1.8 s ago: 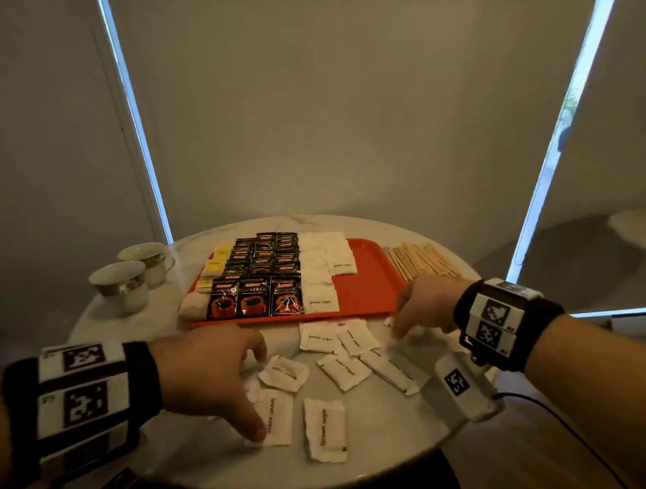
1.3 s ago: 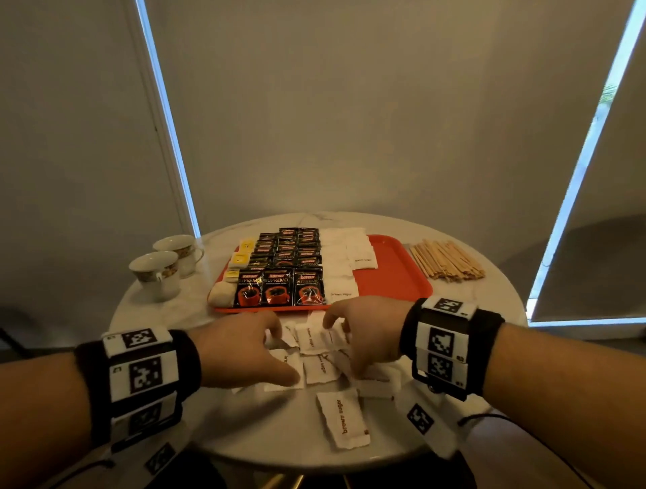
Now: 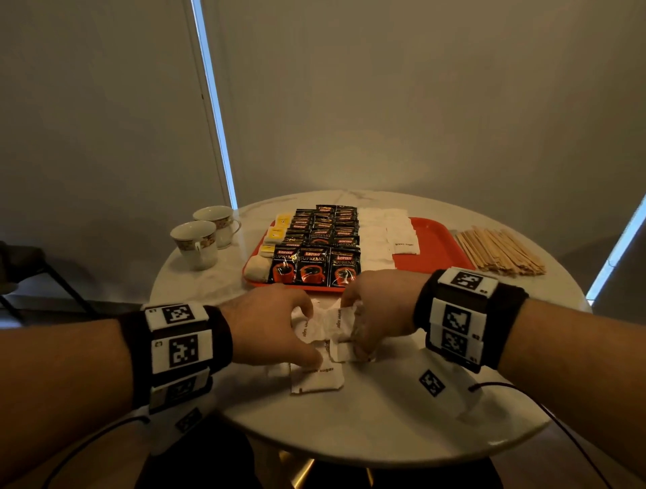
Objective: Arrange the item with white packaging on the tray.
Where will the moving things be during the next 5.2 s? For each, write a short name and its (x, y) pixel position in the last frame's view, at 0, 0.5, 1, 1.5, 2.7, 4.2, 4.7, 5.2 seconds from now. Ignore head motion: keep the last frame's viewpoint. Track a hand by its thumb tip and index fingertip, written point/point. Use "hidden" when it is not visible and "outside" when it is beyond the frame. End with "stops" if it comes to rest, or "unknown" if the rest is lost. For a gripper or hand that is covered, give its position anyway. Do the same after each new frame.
bunch of white sugar packets: (329, 328) (327, 324) (337, 247) (339, 206) (320, 207) stops
white brown-sugar packet: hidden hidden hidden hidden (355, 211) (396, 249) (397, 250) (402, 252)
left hand: (327, 361)/(317, 311) (319, 335)/(322, 315) (317, 264)/(328, 256) (352, 202)/(360, 209) (349, 205)/(343, 207) (340, 198)/(334, 202) (341, 198)/(334, 201) (341, 193)/(335, 201)
right hand: (354, 353)/(342, 309) (346, 327)/(336, 311) (348, 255)/(339, 239) (335, 225)/(334, 219) (357, 200)/(357, 198) (400, 228)/(397, 236) (401, 226)/(399, 234) (413, 208)/(410, 216)

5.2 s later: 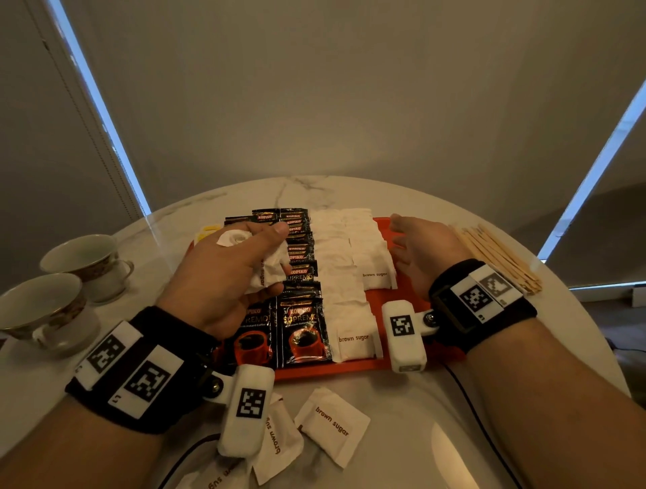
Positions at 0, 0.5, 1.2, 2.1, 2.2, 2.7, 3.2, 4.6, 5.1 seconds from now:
bunch of white sugar packets: (254, 255) (275, 266) (269, 266) (276, 265) (272, 264) (268, 264) (270, 263) (259, 257) (253, 254)
white brown-sugar packet: hidden (296, 263) (308, 236) (362, 243) (378, 264) (382, 280) hidden (382, 290) hidden
white brown-sugar packet: hidden hidden hidden hidden hidden hidden hidden (360, 255) (386, 291)
left hand: (285, 219)/(277, 231) (297, 222)/(298, 237) (301, 254)/(296, 255) (307, 242)/(302, 249) (302, 240)/(294, 245) (304, 240)/(294, 248) (293, 229)/(291, 240) (295, 236)/(290, 245) (287, 236)/(284, 239)
right hand: (385, 218)/(379, 224) (293, 262)/(302, 267) (329, 218)/(320, 222) (368, 236)/(358, 226) (384, 258)/(377, 251) (388, 261)/(380, 258) (319, 240)/(329, 263) (372, 260)/(371, 253) (404, 296)/(403, 290)

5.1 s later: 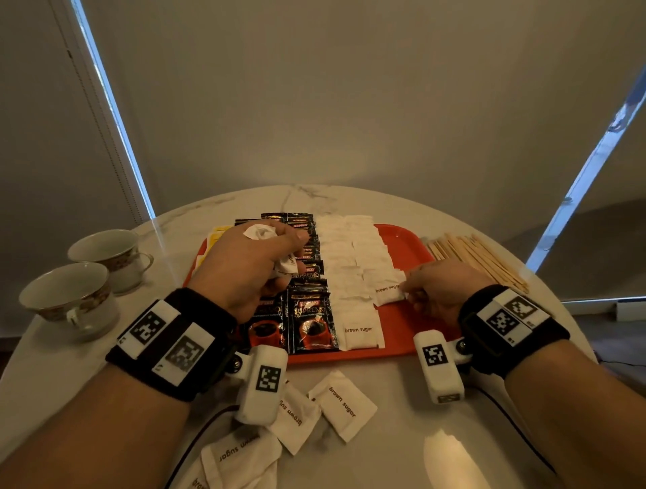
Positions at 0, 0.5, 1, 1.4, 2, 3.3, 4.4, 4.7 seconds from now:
bunch of white sugar packets: (272, 248) (288, 256) (299, 260) (286, 257) (280, 255) (277, 252) (288, 276) (284, 263)
white brown-sugar packet: hidden hidden (322, 265) (326, 246) (326, 252) (394, 296) hidden hidden
left hand: (303, 232)/(300, 236) (303, 260)/(308, 246) (319, 244)/(322, 241) (318, 252)/(315, 245) (309, 236)/(303, 238) (305, 235)/(307, 240) (327, 236)/(328, 250) (320, 241)/(320, 249)
right hand: (405, 293)/(404, 289) (394, 269)/(390, 270) (318, 276)/(320, 254) (342, 244)/(337, 244) (339, 238)/(331, 251) (403, 285)/(405, 279) (329, 244)/(328, 251) (325, 248)/(325, 254)

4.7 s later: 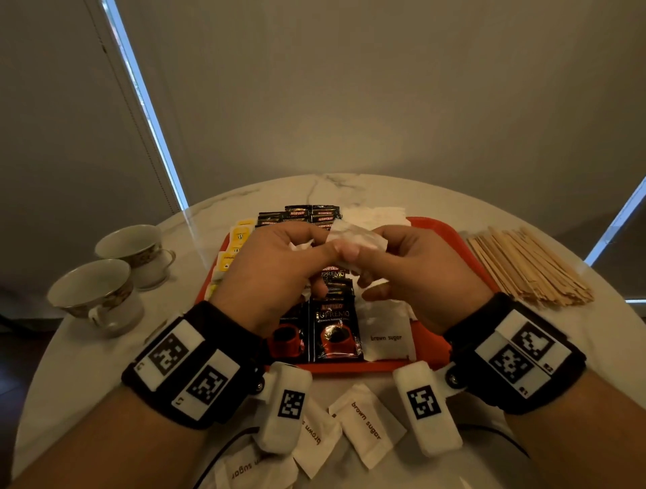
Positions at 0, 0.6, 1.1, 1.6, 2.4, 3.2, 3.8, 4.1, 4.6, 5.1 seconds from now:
bunch of white sugar packets: (303, 264) (296, 259) (301, 273) (302, 273) (326, 279) (302, 273) hidden hidden hidden hidden
white brown-sugar packet: (356, 242) (348, 264) (428, 301) (431, 313) (426, 316) (426, 316) (426, 316) (426, 316) hidden hidden
white brown-sugar packet: hidden hidden hidden hidden (334, 258) (338, 256) (343, 234) (356, 259) (437, 319) (434, 323)
white brown-sugar packet: hidden hidden hidden hidden hidden hidden (301, 274) (307, 278) (316, 285) (317, 283)
left hand: (343, 240)/(342, 248) (334, 246)/(332, 247) (314, 255)/(316, 232) (309, 261)/(320, 236) (334, 279)/(340, 216) (326, 236)/(326, 244) (325, 243)/(329, 239) (339, 254)/(339, 257) (316, 272)/(330, 251) (315, 275)/(327, 248)
right hand: (349, 248)/(348, 254) (354, 265)/(350, 272) (442, 294)/(436, 294) (440, 300)/(437, 284) (330, 252)/(325, 246) (341, 254)/(336, 245) (360, 241)/(360, 244) (364, 251)/(358, 248) (444, 312)/(437, 308) (436, 301)/(439, 282)

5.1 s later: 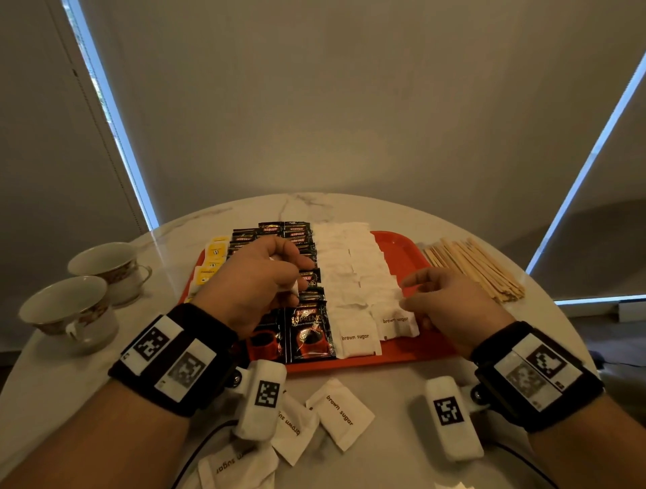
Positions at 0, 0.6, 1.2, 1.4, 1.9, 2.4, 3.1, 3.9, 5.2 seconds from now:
bunch of white sugar packets: (242, 462) (242, 462) (242, 462) (242, 462) (242, 462) (242, 462) (242, 462) (236, 384) (290, 249)
white brown-sugar packet: (293, 289) (302, 270) (313, 250) (315, 253) (387, 302) (400, 324) (396, 330) stops
white brown-sugar packet: (340, 413) (340, 413) (340, 413) (340, 413) (340, 413) (340, 413) (340, 413) (306, 431) hidden
left hand: (291, 283)/(301, 259) (318, 269)/(322, 262) (302, 258)/(296, 249) (306, 273)/(312, 241) (298, 252)/(293, 233) (273, 226)/(271, 215) (263, 411)/(258, 389) (237, 442)/(233, 442) (323, 239)/(313, 238)
right hand: (397, 303)/(399, 287) (313, 273)/(314, 257) (322, 248)/(324, 247) (323, 256)/(320, 250) (390, 304)/(385, 296) (400, 323)/(397, 317) (364, 323)/(360, 324) (304, 446)/(292, 430) (329, 255)/(327, 255)

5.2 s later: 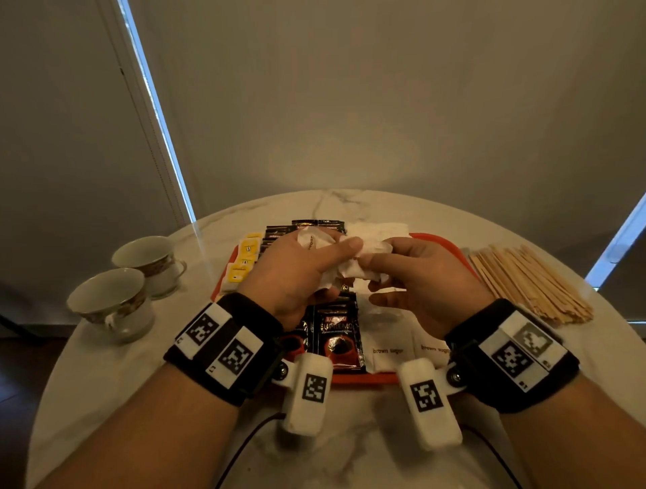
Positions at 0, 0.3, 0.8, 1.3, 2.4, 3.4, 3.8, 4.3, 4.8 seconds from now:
bunch of white sugar packets: (321, 250) (323, 260) (318, 257) (316, 257) (314, 261) (308, 261) (303, 258) (307, 263) (303, 261)
white brown-sugar packet: (365, 259) (366, 273) (439, 349) (428, 359) (429, 348) stops
white brown-sugar packet: hidden hidden hidden hidden hidden hidden (340, 257) (359, 282) (374, 272)
left hand: (357, 244)/(346, 241) (361, 274)/(350, 256) (354, 269)/(348, 252) (352, 268)/(347, 253) (339, 263)/(347, 262) (334, 257)/(336, 251) (343, 256)/(336, 247) (352, 255)/(348, 259) (330, 257)/(333, 256)
right hand: (362, 261)/(360, 260) (373, 263)/(366, 261) (440, 335)/(432, 332) (421, 329)/(412, 336) (443, 252)/(428, 263) (426, 201)/(413, 220) (347, 255)/(348, 258) (354, 244)/(353, 249) (389, 266)/(382, 263)

